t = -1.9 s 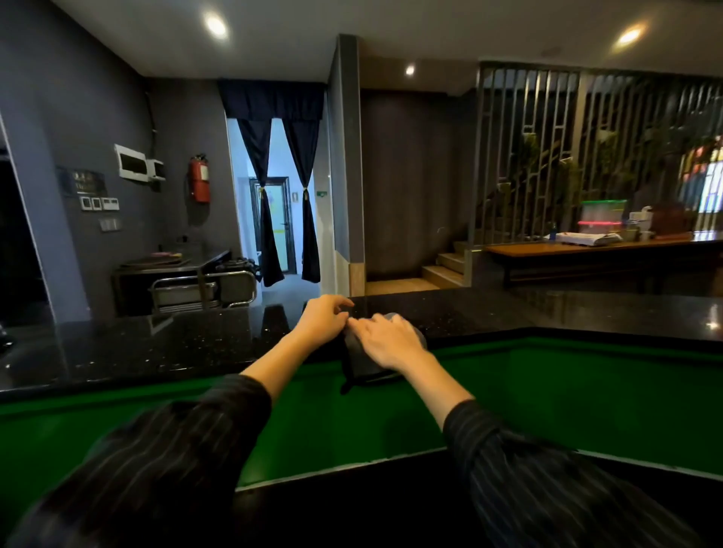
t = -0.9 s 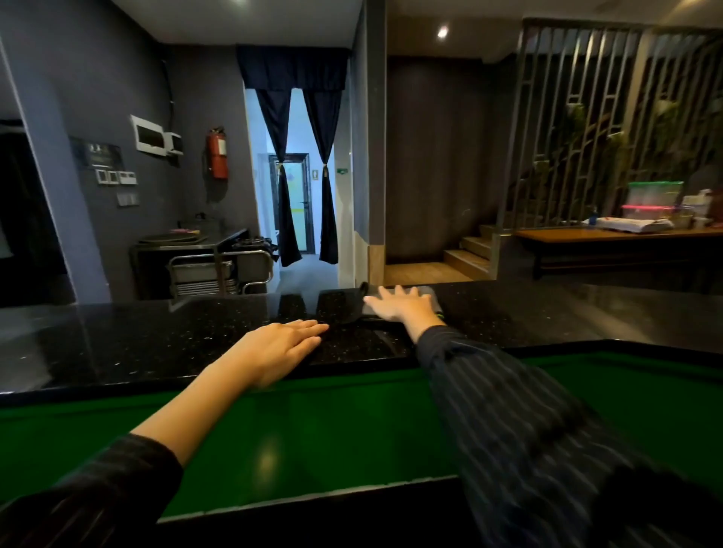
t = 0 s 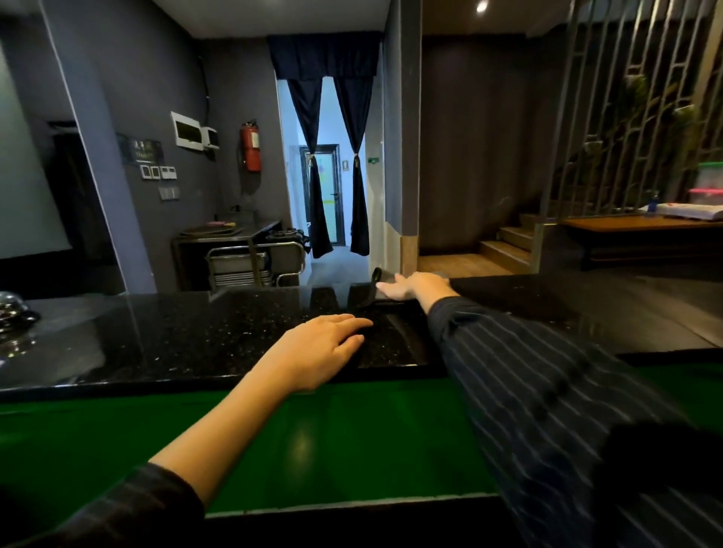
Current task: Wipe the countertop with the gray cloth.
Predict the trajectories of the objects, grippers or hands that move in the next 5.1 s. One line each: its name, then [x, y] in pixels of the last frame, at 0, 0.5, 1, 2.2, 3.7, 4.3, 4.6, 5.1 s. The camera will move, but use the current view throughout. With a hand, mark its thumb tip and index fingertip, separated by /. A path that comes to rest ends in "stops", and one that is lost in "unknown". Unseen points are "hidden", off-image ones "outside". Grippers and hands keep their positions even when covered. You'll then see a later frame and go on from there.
gray cloth: [398, 287] [346, 313] [352, 332] [329, 290] [240, 333] [270, 353] [117, 364] [105, 340]
left hand: [362, 334]/[372, 317] [308, 300]/[311, 294] [403, 331]/[392, 308] [354, 301]/[364, 283] [292, 328]/[302, 312] [319, 342]/[324, 324] [171, 345]/[186, 326] [152, 326]/[183, 312]
right hand: [378, 287]/[401, 278] [309, 326]/[316, 324] [411, 302]/[413, 306] [347, 320]/[357, 298] [338, 324]/[338, 316] [342, 324]/[337, 322] [340, 320]/[343, 324] [162, 353]/[183, 348]

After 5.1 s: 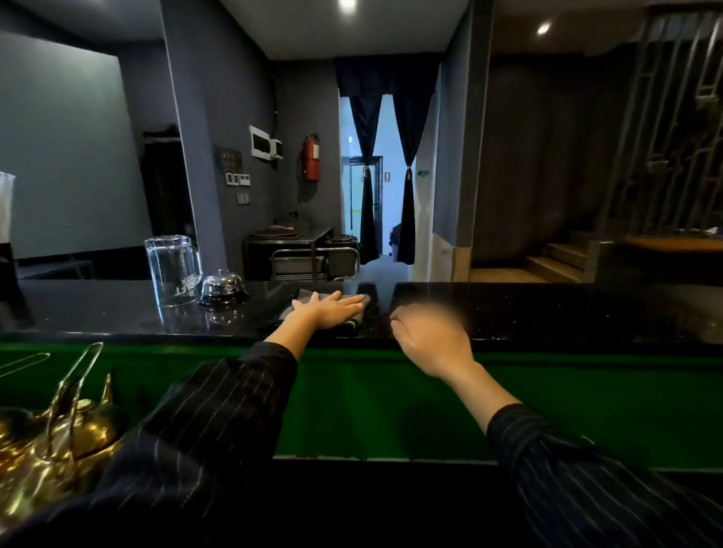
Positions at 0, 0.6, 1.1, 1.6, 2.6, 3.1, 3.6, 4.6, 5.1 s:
gray cloth: [330, 311] [262, 313] [317, 318] [318, 291] [340, 293] [285, 310] [277, 318] [245, 326] [206, 322]
left hand: [378, 302]/[373, 295] [308, 304]/[304, 297] [347, 308]/[350, 298] [348, 286]/[349, 281] [364, 295]/[350, 281] [315, 306]/[300, 295] [309, 311]/[290, 301] [277, 319]/[267, 307] [241, 310]/[225, 301]
right hand: [397, 321]/[396, 320] [360, 315]/[376, 311] [362, 316]/[375, 312] [362, 315]/[375, 315] [368, 317]/[377, 312] [370, 318]/[377, 317] [368, 318]/[375, 318] [340, 326]/[353, 309] [337, 339]/[356, 313]

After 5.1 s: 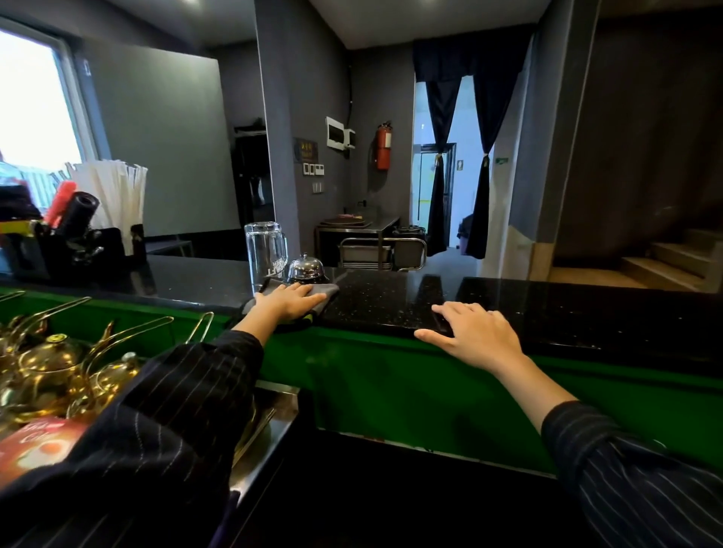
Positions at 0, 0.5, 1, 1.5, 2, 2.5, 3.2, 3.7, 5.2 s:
gray cloth: [294, 303] [283, 304] [396, 322] [465, 335] [477, 307] [429, 285] [477, 293] [533, 332] [589, 290]
left hand: [325, 294]/[310, 284] [313, 294]/[299, 285] [437, 312]/[414, 303] [414, 298]/[411, 292] [416, 298]/[415, 292] [394, 299]/[395, 286] [406, 297]/[413, 293] [473, 314]/[475, 320] [576, 317]/[572, 314]
right hand: [418, 331]/[435, 305] [417, 330]/[435, 305] [438, 301]/[451, 275] [439, 302]/[448, 310] [427, 302]/[449, 292] [388, 284]/[397, 275] [437, 289]/[449, 280] [486, 319]/[481, 307] [567, 291]/[570, 284]

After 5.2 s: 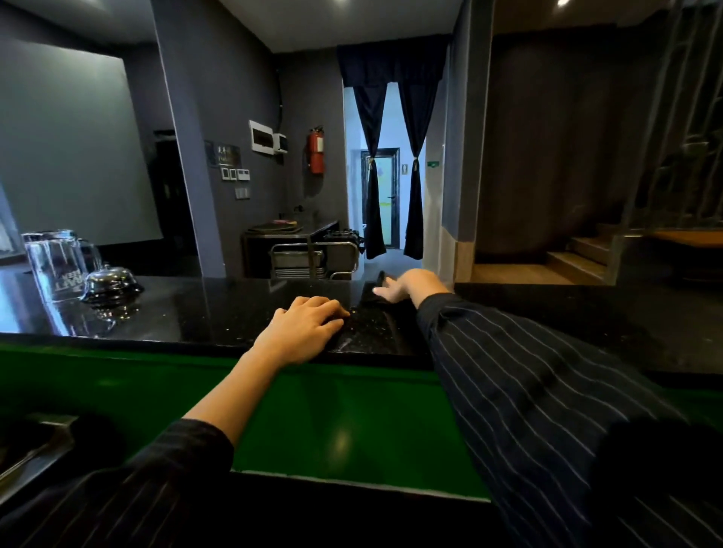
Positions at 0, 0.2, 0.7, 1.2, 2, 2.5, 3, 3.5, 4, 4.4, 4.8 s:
gray cloth: [400, 287] [352, 296] [432, 305] [382, 301] [536, 322] [539, 316] [436, 293] [523, 331] [591, 319] [540, 291] [675, 313]
left hand: [341, 317]/[350, 314] [328, 317]/[338, 309] [325, 318]/[342, 312] [316, 312]/[325, 292] [337, 336]/[353, 311] [342, 332]/[349, 303] [355, 335]/[359, 312] [413, 334]/[407, 325] [505, 320]/[501, 316] [502, 320]/[502, 314] [514, 324]/[506, 314]
right hand: [372, 289]/[391, 282] [318, 302]/[327, 288] [405, 313]/[402, 297] [334, 307]/[337, 293] [474, 311]/[485, 300] [485, 317]/[481, 301] [384, 294]/[404, 285] [460, 327]/[466, 310] [541, 320]/[540, 307] [506, 289]/[507, 283] [611, 302]/[616, 294]

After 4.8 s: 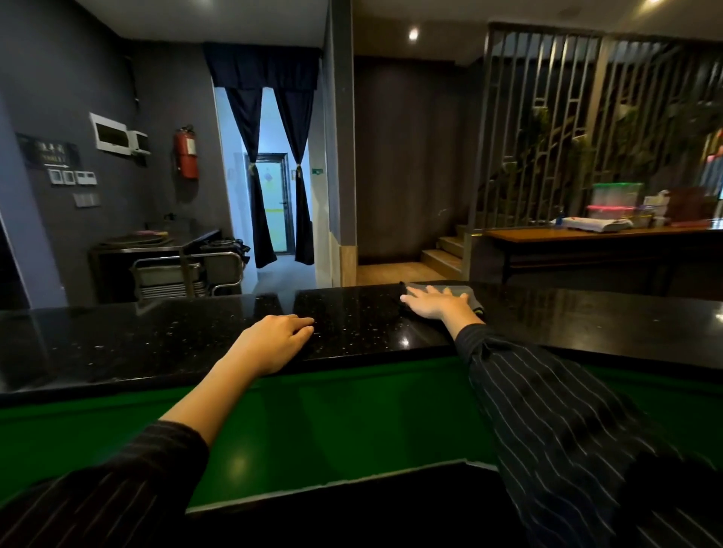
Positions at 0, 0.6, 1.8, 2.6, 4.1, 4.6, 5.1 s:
gray cloth: [444, 299] [453, 319] [349, 314] [186, 345] outside outside outside
left hand: [312, 325]/[314, 317] [311, 328]/[312, 318] [301, 318]/[297, 333] outside outside outside outside
right hand: [401, 296]/[412, 289] [405, 318]/[409, 306] [306, 319]/[309, 307] [113, 342]/[161, 321] outside outside outside

